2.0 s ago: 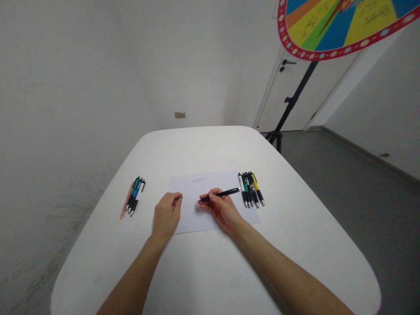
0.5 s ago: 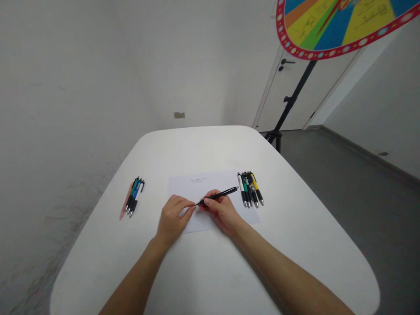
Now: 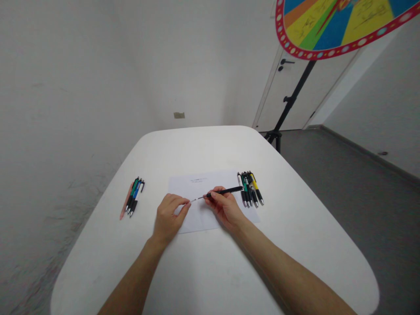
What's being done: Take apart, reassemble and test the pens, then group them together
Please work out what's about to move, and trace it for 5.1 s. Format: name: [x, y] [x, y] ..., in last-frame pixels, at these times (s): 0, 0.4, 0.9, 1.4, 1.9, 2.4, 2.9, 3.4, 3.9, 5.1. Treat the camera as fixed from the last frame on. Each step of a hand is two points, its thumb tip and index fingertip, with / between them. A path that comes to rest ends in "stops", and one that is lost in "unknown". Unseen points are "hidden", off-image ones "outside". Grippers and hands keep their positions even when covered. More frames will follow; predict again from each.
thin ink refill: [202, 197] [203, 196] [201, 197] [201, 198] [199, 200] [197, 200] [178, 190] [189, 198] [187, 199] [186, 200]
small metal pen spring: [194, 200] [186, 196] [184, 200] [182, 200] [182, 200] [182, 200] [181, 201] [181, 201] [181, 201] hidden
left hand: [188, 202]/[189, 204] [182, 199]/[183, 201] [183, 203]/[181, 208] [183, 202]/[180, 207] [187, 201]/[187, 202] [189, 203]/[190, 204] [168, 193]/[168, 195] [188, 208]/[189, 216] [185, 212]/[188, 217] [186, 211]/[188, 215]

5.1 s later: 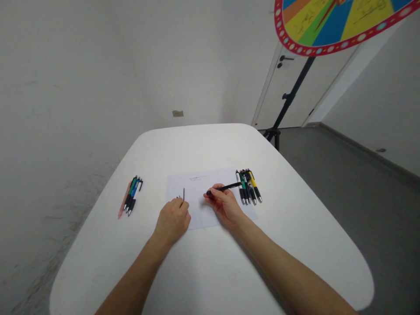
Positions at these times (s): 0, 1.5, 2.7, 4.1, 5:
black pen barrel: [224, 188] [217, 190] [219, 188] [214, 191] [215, 189]
black rubber pen grip: [210, 192] [195, 198] [189, 197] stops
left hand: [184, 209]/[186, 213] [188, 203]/[190, 203] [189, 203]/[189, 206] [192, 204]/[192, 204] [198, 213]/[200, 212]
right hand: [210, 189]/[215, 188] [209, 191]/[211, 190] [211, 187]/[215, 188] [205, 194]/[206, 195] [207, 192]/[207, 192]

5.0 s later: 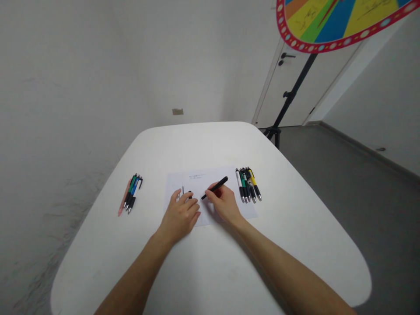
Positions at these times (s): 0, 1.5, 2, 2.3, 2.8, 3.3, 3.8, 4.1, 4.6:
black pen barrel: [215, 187] [219, 186] [219, 185] [219, 185] [220, 184] [213, 186] [210, 189] [210, 191] [209, 193]
left hand: [198, 211]/[200, 210] [193, 206]/[200, 206] [194, 207]/[202, 205] [194, 204]/[197, 203] [184, 198]/[187, 193] [192, 202]/[195, 193] [190, 202]/[192, 194] [190, 203]/[191, 192] [195, 205]/[198, 195]
right hand: [207, 190]/[207, 190] [209, 187]/[211, 188] [210, 187]/[211, 189] [211, 185]/[211, 189] [213, 185]/[214, 176] [208, 187]/[205, 183] stops

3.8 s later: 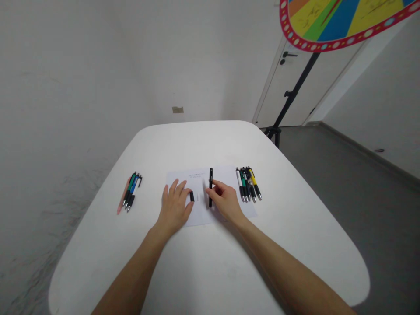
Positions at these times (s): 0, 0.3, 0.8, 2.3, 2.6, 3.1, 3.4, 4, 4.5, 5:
black pen barrel: [211, 187] [210, 189] [209, 191] [208, 193] stops
left hand: [190, 201]/[192, 192] [190, 201]/[191, 190] [194, 204]/[198, 193] [190, 202]/[194, 193] [190, 202]/[193, 193] [189, 201]/[194, 193] [190, 202]/[193, 193] [192, 202]/[193, 192] [178, 193]/[178, 186] [163, 193]/[166, 190]
right hand: [206, 188]/[205, 184] [205, 191]/[206, 181] [205, 193]/[206, 184] [206, 195]/[204, 190] [206, 195]/[205, 190] [206, 196]/[204, 190] [207, 197]/[203, 191] [206, 196]/[204, 191] [209, 193]/[207, 189] [215, 194]/[211, 192]

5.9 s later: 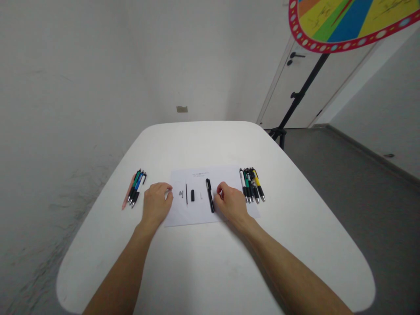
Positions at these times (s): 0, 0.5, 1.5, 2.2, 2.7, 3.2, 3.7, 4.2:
black pen barrel: [211, 195] [210, 195] [213, 191] [215, 186] [220, 185] [217, 188] [217, 190] [223, 186]
left hand: [170, 193]/[173, 191] [170, 192]/[172, 187] [200, 204]/[205, 202] [198, 201]/[203, 204] [193, 199]/[199, 198] [195, 198]/[200, 200] [199, 200]/[197, 198] [194, 197]/[193, 195]
right hand: [220, 195]/[217, 193] [211, 194]/[212, 193] [215, 198]/[211, 196] [217, 190]/[213, 181] [212, 188]/[215, 180] [208, 191]/[213, 188] [208, 193]/[213, 190] [218, 183]/[220, 186]

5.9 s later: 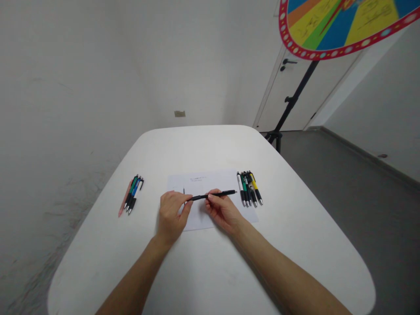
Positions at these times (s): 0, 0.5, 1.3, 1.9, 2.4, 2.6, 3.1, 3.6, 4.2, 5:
thin ink refill: [184, 196] [184, 196] [184, 196] [189, 199] [197, 207] [198, 207] [190, 198] [182, 193] [185, 196] [193, 200]
black rubber pen grip: [198, 198] [201, 201] [198, 197] [201, 195] [201, 195] [201, 195] [205, 192] [207, 189] [205, 192] [198, 198]
left hand: [191, 201]/[192, 200] [195, 203]/[196, 203] [195, 203]/[185, 200] [185, 204]/[184, 205] [188, 207]/[189, 208] [187, 207]/[188, 209] [182, 201]/[187, 202] [167, 194]/[173, 195] [172, 195]/[177, 196] [187, 200]/[187, 202]
right hand: [207, 196]/[212, 194] [203, 200]/[207, 199] [209, 190]/[211, 193] [211, 188]/[213, 191] [211, 188]/[214, 191] [211, 189]/[214, 191] [215, 187]/[218, 188] [217, 186]/[220, 188] [215, 186]/[219, 188] [210, 190]/[212, 193]

